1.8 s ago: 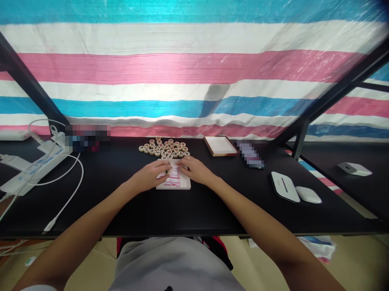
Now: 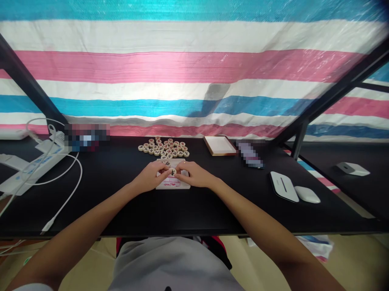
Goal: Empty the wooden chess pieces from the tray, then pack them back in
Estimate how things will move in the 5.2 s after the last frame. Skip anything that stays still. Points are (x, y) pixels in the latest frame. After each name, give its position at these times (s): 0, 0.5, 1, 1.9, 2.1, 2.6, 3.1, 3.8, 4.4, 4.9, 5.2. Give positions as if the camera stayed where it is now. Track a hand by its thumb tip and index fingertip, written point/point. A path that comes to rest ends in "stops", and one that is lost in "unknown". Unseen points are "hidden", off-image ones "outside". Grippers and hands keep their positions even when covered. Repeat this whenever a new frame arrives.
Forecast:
left hand: (171, 171)/(167, 177) (171, 172)/(167, 176) (170, 172)/(166, 175) (170, 169)/(162, 180) (170, 168)/(161, 181) (170, 170)/(167, 172) (171, 170)/(170, 171) (170, 175)/(171, 169) (171, 177)/(172, 169) (170, 180)/(171, 175) (170, 179)/(168, 178)
right hand: (175, 176)/(179, 178) (177, 174)/(177, 175) (176, 174)/(177, 175) (176, 173)/(173, 169) (177, 172)/(172, 168) (175, 173)/(172, 166) (176, 172)/(173, 170) (175, 175)/(174, 172) (175, 176)/(175, 174) (180, 165)/(178, 163) (180, 165)/(178, 164)

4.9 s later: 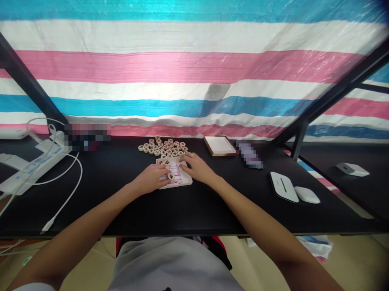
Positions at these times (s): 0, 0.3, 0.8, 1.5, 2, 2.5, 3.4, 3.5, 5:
round wooden chess piece: (171, 176) (169, 176) (171, 173) (172, 165) stops
round wooden chess piece: (140, 147) (140, 147) (140, 147) (140, 147) (140, 147) (140, 147) (140, 147) (138, 147) (171, 169)
left hand: (170, 180)/(171, 175) (170, 179)/(169, 178) (174, 184)/(171, 182) (174, 178)/(173, 171) (175, 175)/(175, 170) (158, 158)/(158, 158) (142, 151)/(141, 143) (140, 151)/(140, 146) (174, 174)/(174, 167)
right hand: (181, 165)/(178, 163) (181, 165)/(179, 164) (180, 165)/(179, 165) (182, 164)/(178, 165) (182, 164)/(178, 165) (183, 164)/(178, 165) (185, 163)/(178, 165) (185, 164)/(178, 165) (175, 172)/(175, 174)

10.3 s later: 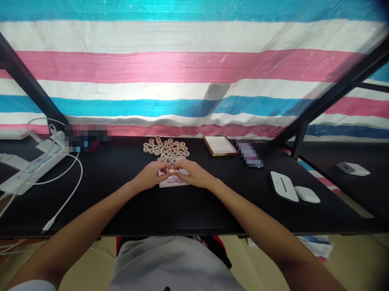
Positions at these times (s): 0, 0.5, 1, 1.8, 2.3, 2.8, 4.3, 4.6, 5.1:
round wooden chess piece: (172, 171) (173, 171) (171, 170) (163, 169) hidden hidden (161, 167) (161, 167) hidden
round wooden chess piece: (146, 150) (146, 150) (146, 150) (146, 150) (146, 150) (146, 150) (146, 154) (147, 156) (168, 172)
left hand: (172, 174)/(172, 171) (171, 173)/(172, 170) (173, 174)/(173, 168) (163, 173)/(165, 167) (166, 174)/(167, 175) (166, 173)/(160, 177) (148, 158)/(147, 153) (148, 158)/(148, 154) (170, 177)/(172, 170)
right hand: (175, 174)/(173, 171) (176, 173)/(172, 169) (177, 171)/(172, 170) (184, 161)/(179, 160) stops

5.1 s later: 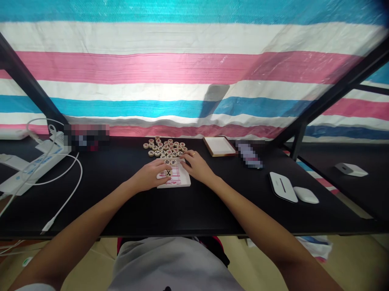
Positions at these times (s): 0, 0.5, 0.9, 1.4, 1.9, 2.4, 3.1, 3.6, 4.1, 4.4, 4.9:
right hand: (182, 162)/(179, 160) (174, 175)/(172, 174) (174, 175)/(177, 176) (174, 176)/(176, 175) (174, 176)/(175, 176) (174, 179)/(176, 176) stops

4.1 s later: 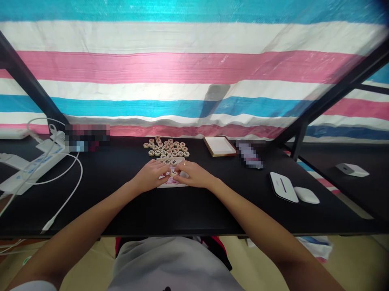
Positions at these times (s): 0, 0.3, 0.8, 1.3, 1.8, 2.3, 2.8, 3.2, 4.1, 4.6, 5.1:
round wooden chess piece: (173, 171) (174, 172) (173, 173) (166, 173) (162, 175) (161, 173) (161, 173) (161, 173) hidden hidden hidden
round wooden chess piece: (151, 153) (151, 153) (151, 153) (151, 153) (151, 153) (150, 153) (151, 156) (155, 160) (172, 175) stops
left hand: (168, 174)/(168, 175) (171, 177)/(172, 171) (171, 178)/(175, 170) (166, 177)/(166, 173) (164, 178)/(165, 176) (158, 163)/(156, 164) (150, 161)/(152, 158) (157, 163)/(156, 162) (173, 179)/(170, 181) (170, 176)/(161, 182) (170, 177)/(164, 181)
right hand: (174, 178)/(176, 175) (175, 177)/(177, 174) (174, 179)/(175, 173) (181, 165)/(179, 166) (180, 167)/(178, 166) (181, 166)/(178, 166) (181, 166)/(178, 166) (181, 166)/(178, 166) (177, 177)/(176, 177) stops

